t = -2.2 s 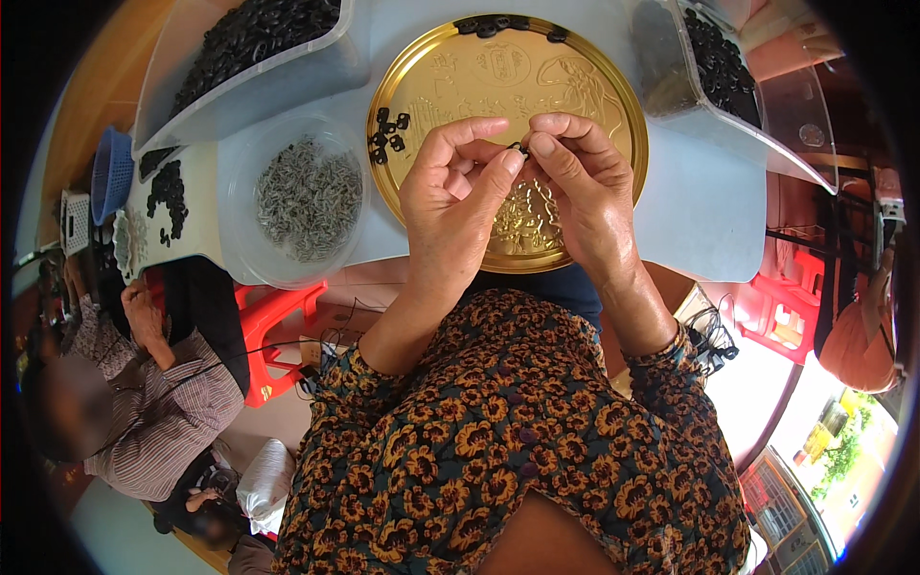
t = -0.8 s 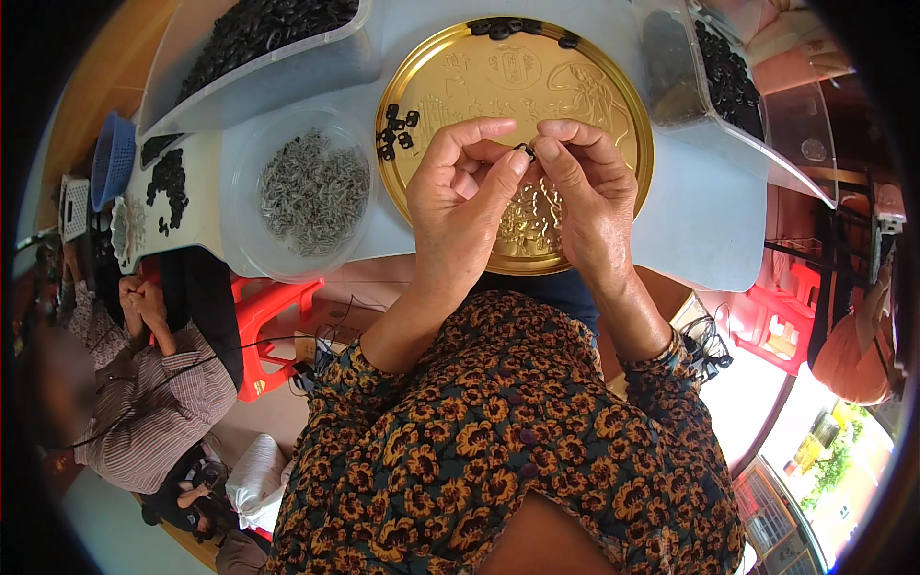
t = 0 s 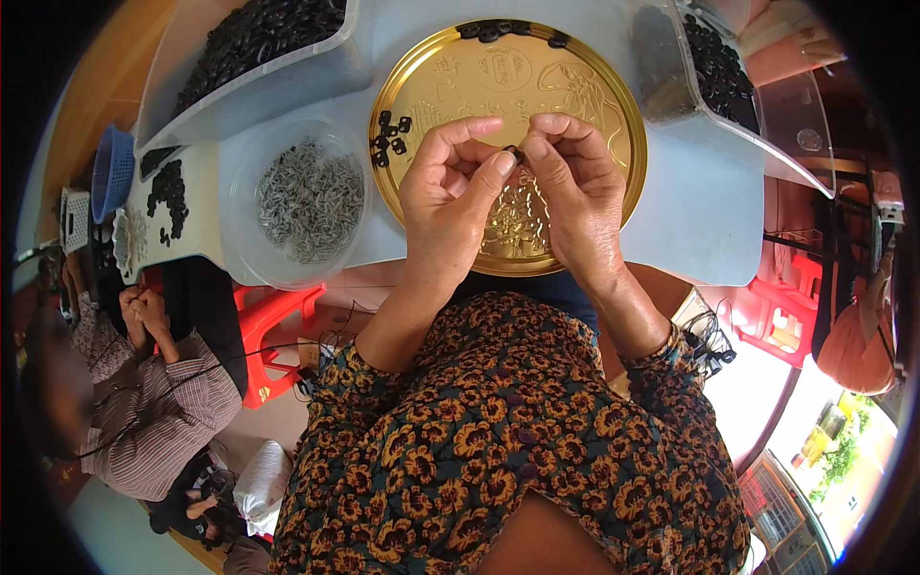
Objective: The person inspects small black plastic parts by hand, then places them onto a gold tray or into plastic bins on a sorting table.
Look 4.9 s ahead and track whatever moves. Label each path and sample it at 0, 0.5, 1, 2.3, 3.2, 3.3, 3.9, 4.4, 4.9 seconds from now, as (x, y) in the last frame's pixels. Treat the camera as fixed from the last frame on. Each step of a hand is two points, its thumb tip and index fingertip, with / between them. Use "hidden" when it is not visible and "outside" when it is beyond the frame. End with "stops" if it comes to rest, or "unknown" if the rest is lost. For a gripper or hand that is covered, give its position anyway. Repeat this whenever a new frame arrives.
small black plastic clip: (513, 154) (504, 152) (506, 152) (498, 151) (501, 151) (497, 152) (507, 160) (496, 154) (486, 162)
black oval plastic cap: (559, 40) (559, 40) (559, 40) (559, 40) (559, 40) (559, 40) (559, 40) (559, 37) (551, 85)
left hand: (509, 161)/(497, 122) (502, 159)/(487, 118) (504, 159)/(492, 119) (493, 152)/(479, 115) (499, 153)/(483, 107) (494, 152)/(478, 109) (507, 163)/(492, 117) (495, 158)/(484, 118) (482, 165)/(471, 126)
right hand: (540, 143)/(537, 119) (534, 148)/(532, 119) (530, 147)/(532, 120) (526, 152)/(521, 129) (524, 151)/(518, 118) (529, 153)/(523, 117) (524, 160)/(524, 129) (564, 74)/(555, 49) (562, 92)/(552, 77)

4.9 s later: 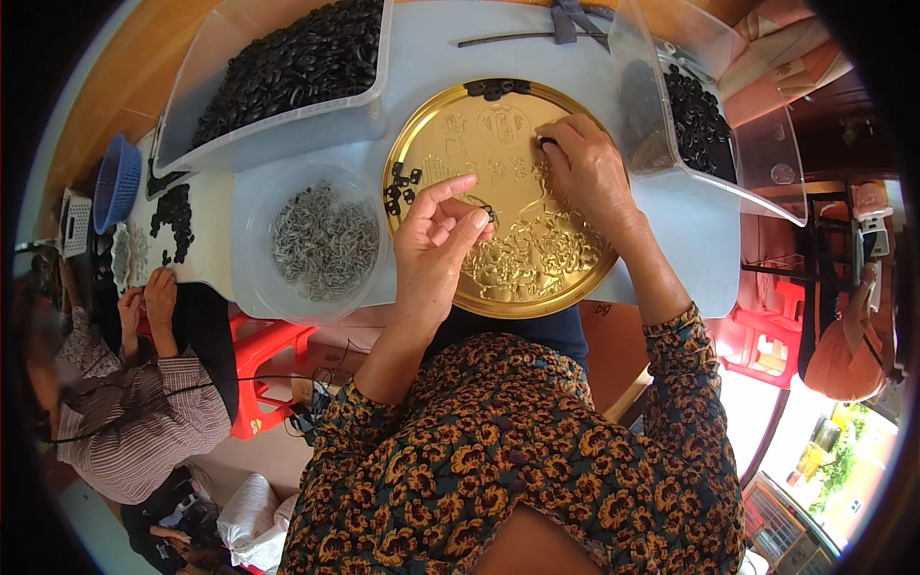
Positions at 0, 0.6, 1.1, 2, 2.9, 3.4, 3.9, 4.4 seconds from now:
small black plastic clip: (487, 213) (485, 203) (509, 210) (510, 208) (503, 201) stops
black oval plastic cap: (545, 141) (538, 153) (541, 193) (546, 203) (537, 194) (534, 192) (535, 193) (526, 195)
right hand: (554, 147)/(545, 133) (542, 160)/(535, 146) (555, 193)/(532, 177) (547, 215)/(538, 186) (541, 204)/(536, 179) (540, 203)/(533, 181) (542, 203)/(535, 182) (549, 198)/(533, 181)

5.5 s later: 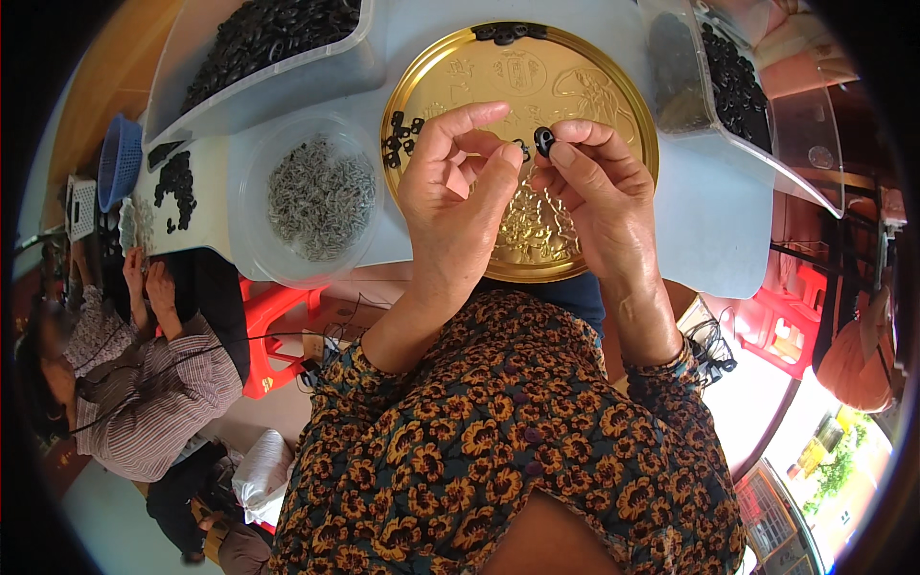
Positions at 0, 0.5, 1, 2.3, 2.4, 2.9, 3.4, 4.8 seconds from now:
small black plastic clip: (520, 149) (517, 150) (519, 151) (516, 149) (518, 150) (519, 150) (515, 146) (563, 148)
black oval plastic cap: (543, 141) (543, 140) (541, 139) (526, 139) (528, 142) (527, 143) (520, 137) (567, 144)
left hand: (517, 155)/(501, 110) (514, 155)/(498, 110) (516, 158)/(497, 111) (510, 153)/(491, 109) (513, 157)/(491, 112) (516, 157)/(495, 112) (509, 151)/(488, 109) (543, 208)/(532, 106)
right hand: (568, 150)/(559, 130) (562, 155)/(557, 134) (561, 153)/(556, 132) (543, 149)/(538, 128) (542, 148)/(540, 127) (544, 150)/(539, 130) (538, 146)/(530, 125) (585, 159)/(607, 92)

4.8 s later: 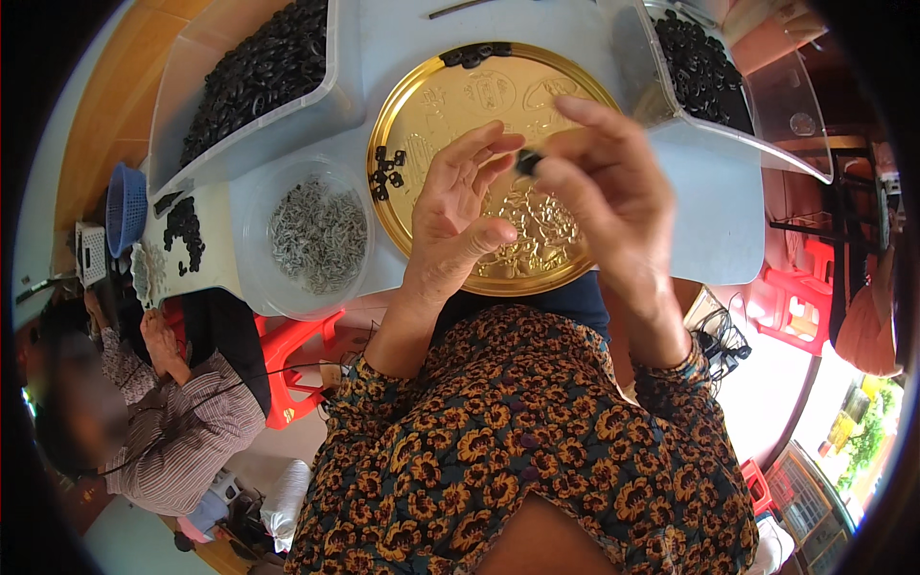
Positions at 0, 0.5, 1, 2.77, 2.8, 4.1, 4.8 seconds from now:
small black plastic clip: (400, 157) (400, 157) (400, 157) (436, 160) (435, 159) (491, 285) (470, 289)
left hand: (512, 225)/(493, 129) (479, 224)/(485, 189) (477, 261)/(483, 231) (436, 175)/(426, 155) (434, 171)/(423, 150) (485, 291)/(489, 277) (471, 294)/(475, 278)
right hand: (548, 173)/(562, 103) (572, 87)/(555, 68) (423, 134)/(416, 125) (451, 155)/(435, 134) (450, 154)/(434, 131) (592, 204)/(591, 191) (533, 221)/(525, 205)

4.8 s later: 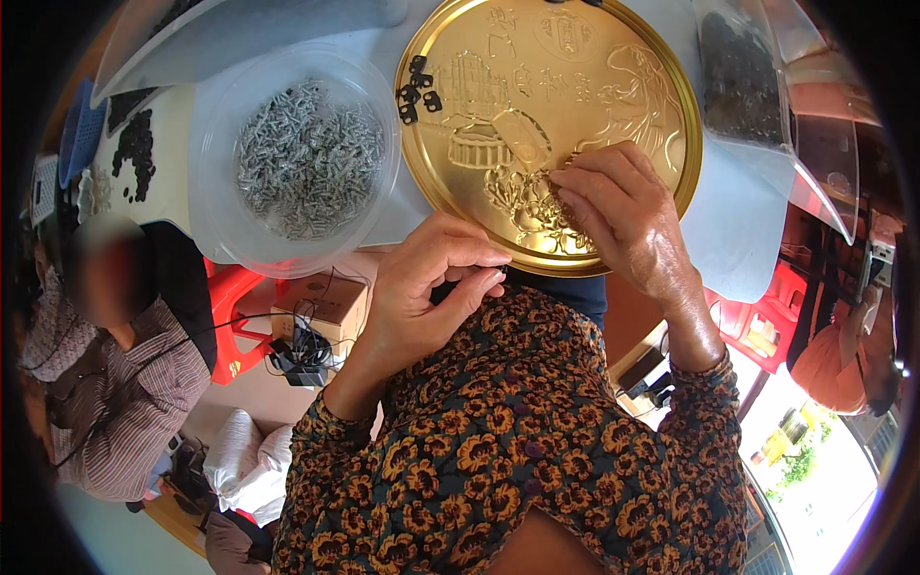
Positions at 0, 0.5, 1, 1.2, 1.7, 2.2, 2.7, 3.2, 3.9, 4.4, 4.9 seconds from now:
small black plastic clip: (502, 270) (484, 274) (447, 271) (440, 268) (452, 260) (455, 254) (453, 252) (454, 254) (465, 228) (450, 246) (454, 248)
left hand: (492, 271)/(505, 255) (473, 280)/(486, 263) (440, 274)/(449, 258) (432, 271)/(441, 255) (443, 261)/(450, 248) (446, 256)/(454, 240) (444, 257)/(450, 240) (445, 259)/(451, 242) (460, 236)/(464, 210) (443, 254)/(449, 231) (448, 254)/(451, 230)
right hand: (574, 197)/(573, 176) (623, 137)/(623, 121) (564, 208)/(556, 188) (534, 237)/(524, 220) (506, 252)/(515, 241) (490, 240)/(493, 233) (525, 236)/(529, 226) (525, 246)/(531, 234) (601, 170)/(604, 157) (573, 221)/(572, 209) (538, 250)/(537, 238)

